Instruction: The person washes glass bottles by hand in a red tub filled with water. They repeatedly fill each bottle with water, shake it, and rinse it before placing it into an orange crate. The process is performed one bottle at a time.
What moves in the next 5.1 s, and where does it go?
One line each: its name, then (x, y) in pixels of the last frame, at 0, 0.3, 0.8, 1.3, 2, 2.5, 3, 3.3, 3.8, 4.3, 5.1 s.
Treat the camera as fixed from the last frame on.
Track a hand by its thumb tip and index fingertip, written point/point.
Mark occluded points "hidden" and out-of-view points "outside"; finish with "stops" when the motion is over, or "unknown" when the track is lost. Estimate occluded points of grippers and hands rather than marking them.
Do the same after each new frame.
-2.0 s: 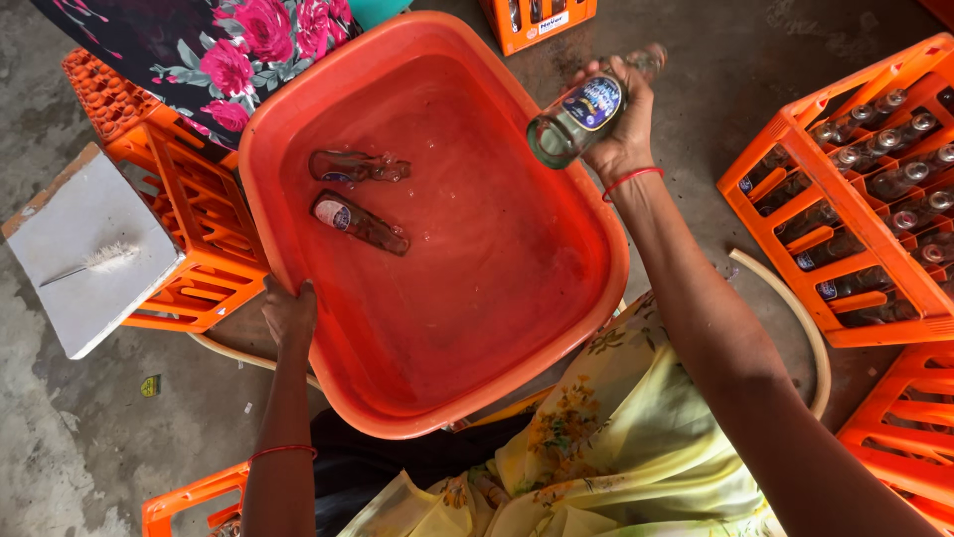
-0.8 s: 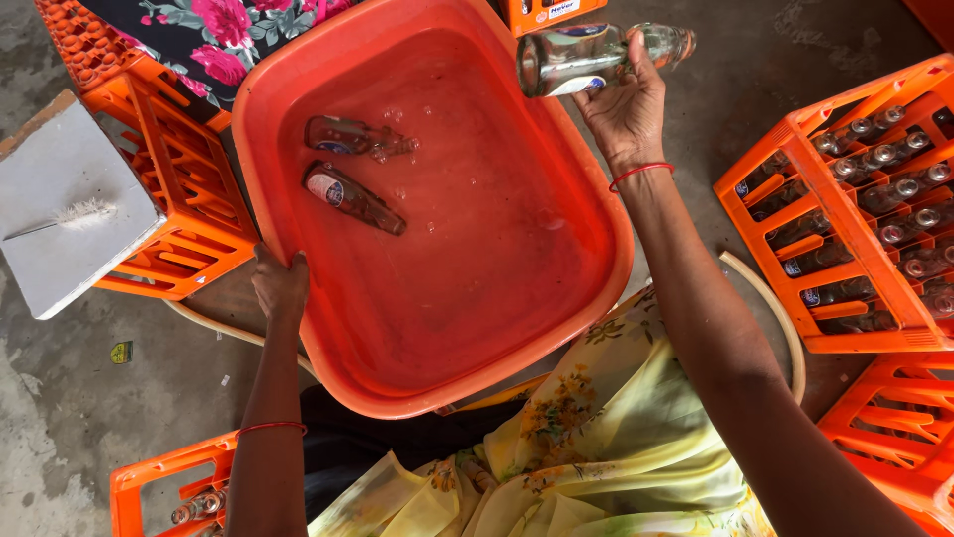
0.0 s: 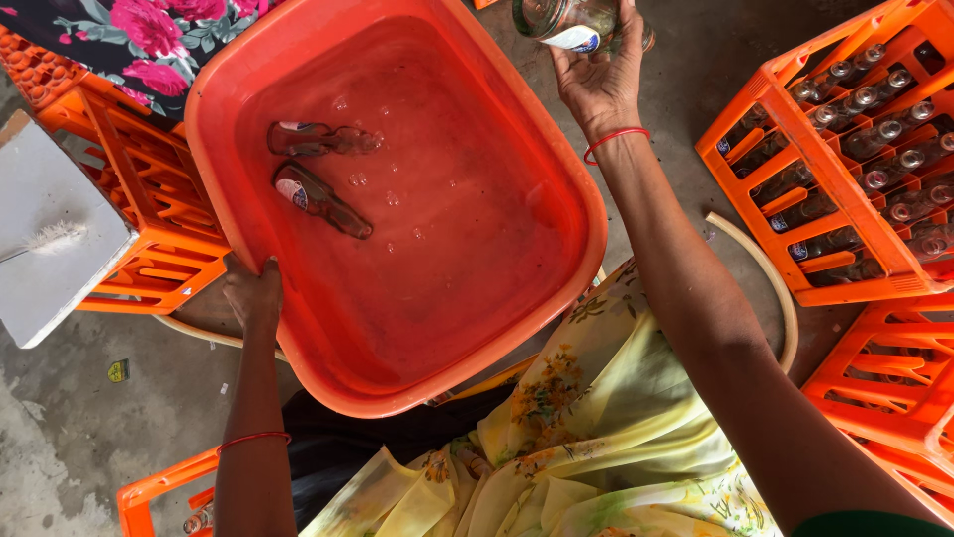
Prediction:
clear glass bottle with blue label: (584, 18) (581, 17) (577, 17) (569, 22) (558, 32) (563, 30) (564, 28) (564, 27) (564, 52) (555, 59) (562, 46)
right hand: (629, 7)/(582, 14) (626, 8)/(582, 13) (620, 9)/(581, 18) (604, 6)/(578, 16) (575, 13)/(557, 10) (582, 10)/(563, 6) (591, 7)/(568, 10) (591, 6)/(567, 9) (564, 22)/(587, 25) (590, 20)/(557, 48) (600, 15)/(567, 50)

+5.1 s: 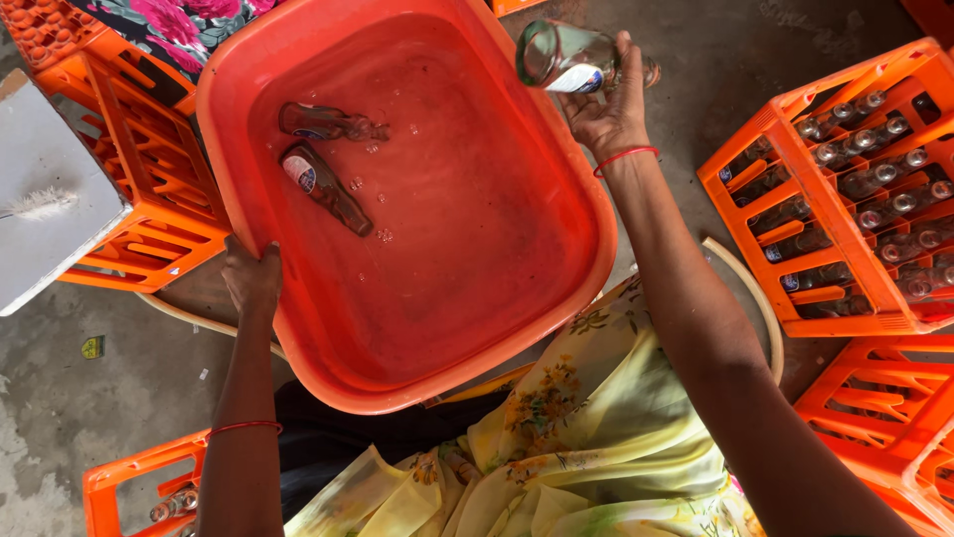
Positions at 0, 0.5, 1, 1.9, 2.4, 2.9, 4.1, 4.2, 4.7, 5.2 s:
clear glass bottle with blue label: (584, 61) (485, 164) (470, 286) (469, 318) (476, 303) (471, 310) (487, 302) (484, 296) (472, 291) (440, 174)
left hand: (275, 246)/(241, 242) (267, 262)/(221, 252) (273, 261)/(230, 251) (279, 272)/(236, 258) (280, 271)/(237, 259) (282, 269)/(238, 256) (274, 268)/(236, 255) (276, 267)/(232, 250) (430, 315)/(414, 287) (464, 262)/(417, 211)
right hand: (626, 34)/(588, 65) (456, 155)/(469, 126) (459, 303)/(439, 286) (441, 330)/(424, 310) (455, 303)/(401, 283) (432, 309)/(417, 290) (430, 313)/(440, 294) (439, 308)/(437, 293) (429, 283)/(417, 260) (416, 193)/(425, 135)

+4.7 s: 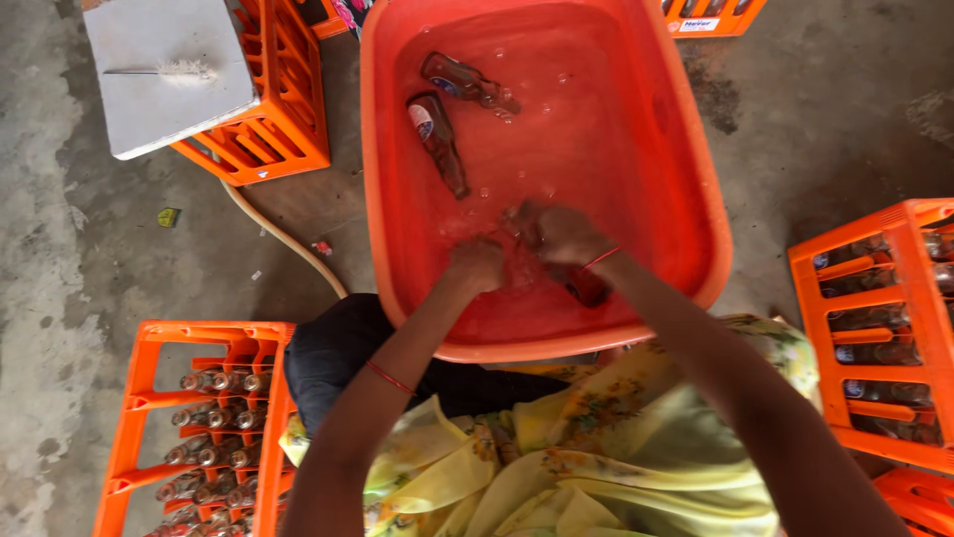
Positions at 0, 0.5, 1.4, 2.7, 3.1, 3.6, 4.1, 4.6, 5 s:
clear glass bottle with blue label: (559, 257) (586, 128) (554, 252) (552, 233) (552, 244) (553, 231) (521, 177) (617, 106) (715, 59)
left hand: (498, 270)/(489, 240) (566, 225)/(535, 163) (554, 304)/(535, 300) (548, 263)/(535, 234) (545, 280)/(540, 242) (551, 257)/(539, 245) (538, 190)/(509, 165) (478, 165)/(431, 101) (425, 176)/(396, 154)
right hand: (521, 236)/(517, 210) (568, 135)/(603, 81) (542, 228)/(570, 192) (564, 218)/(540, 190) (576, 211)/(549, 186) (568, 198)/(563, 187) (516, 238)/(516, 186) (614, 95)/(610, 89) (757, 20)/(705, 36)

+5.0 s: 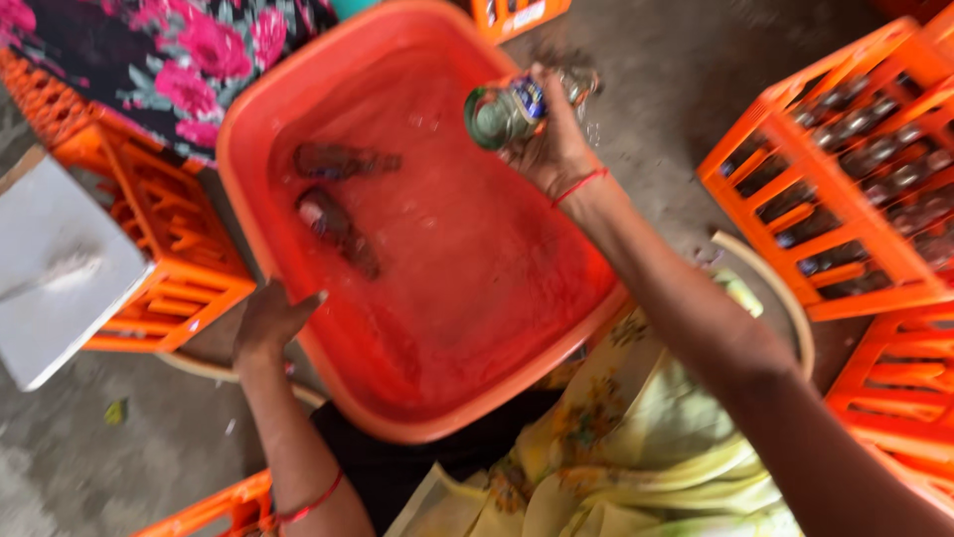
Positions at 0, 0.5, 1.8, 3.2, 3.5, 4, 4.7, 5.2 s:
clear glass bottle with blue label: (528, 106) (534, 95) (543, 98) (552, 97) (554, 96) (561, 103) (556, 97) (552, 100)
right hand: (543, 66)/(511, 88) (519, 71)/(518, 80) (547, 71)/(531, 104) (561, 65)/(536, 95) (567, 64)/(539, 93) (571, 69)/(551, 96) (573, 64)/(548, 94) (561, 69)/(540, 104)

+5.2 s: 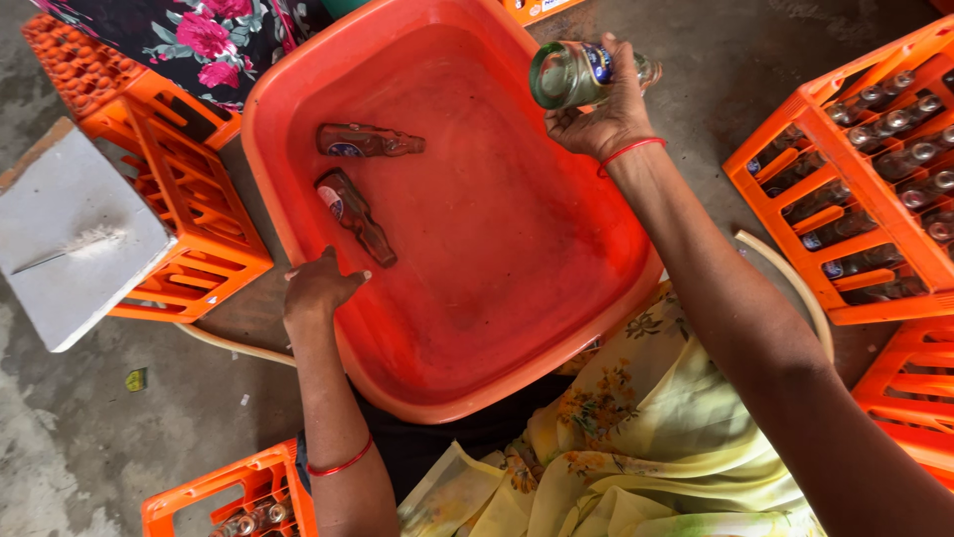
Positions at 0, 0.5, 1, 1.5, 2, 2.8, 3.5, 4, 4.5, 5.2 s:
clear glass bottle with blue label: (595, 72) (627, 34) (648, 23) (610, 35) (592, 61) (567, 45) (567, 67) (623, 39) (624, 46) (615, 28)
right hand: (607, 38)/(581, 76) outside/(608, 8) outside/(641, 7) outside/(602, 18) (617, 19)/(572, 45) (531, 61)/(557, 29) (584, 30)/(558, 57) (648, 7)/(603, 35) (650, 12)/(603, 38) (655, 16)/(603, 25)

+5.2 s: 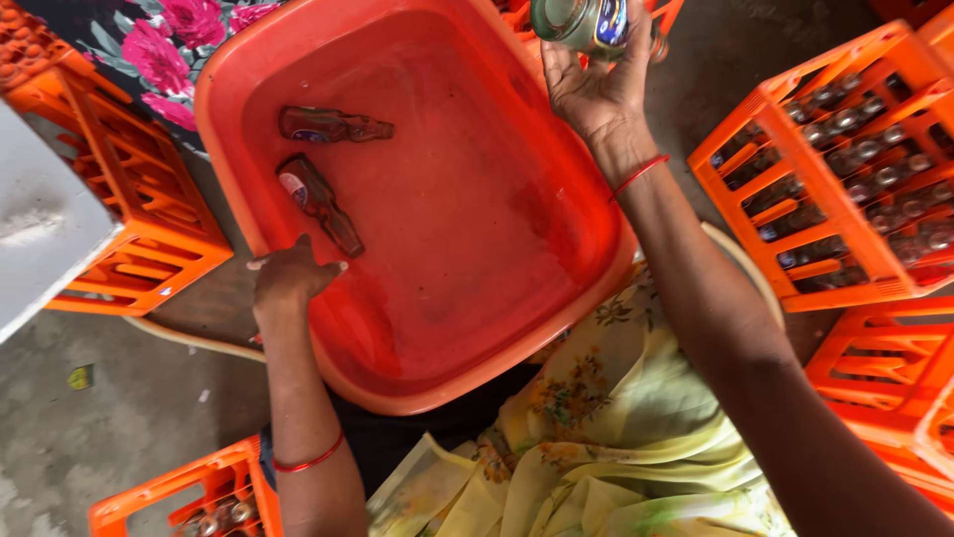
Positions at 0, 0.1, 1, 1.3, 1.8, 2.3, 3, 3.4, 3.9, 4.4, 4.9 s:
clear glass bottle with blue label: (599, 21) (600, 24) (624, 16) (629, 12) (628, 9) (628, 9) (636, 6) (633, 12) (638, 9) (641, 5) (634, 9)
left hand: (344, 266)/(301, 238) (347, 270)/(308, 245) (356, 245)/(313, 237) (357, 264)/(312, 238) (355, 265)/(310, 239) (352, 268)/(311, 241) (359, 271)/(314, 249) stops
right hand: (640, 11)/(587, 18) (635, 10)/(583, 13) outside outside outside outside outside stops

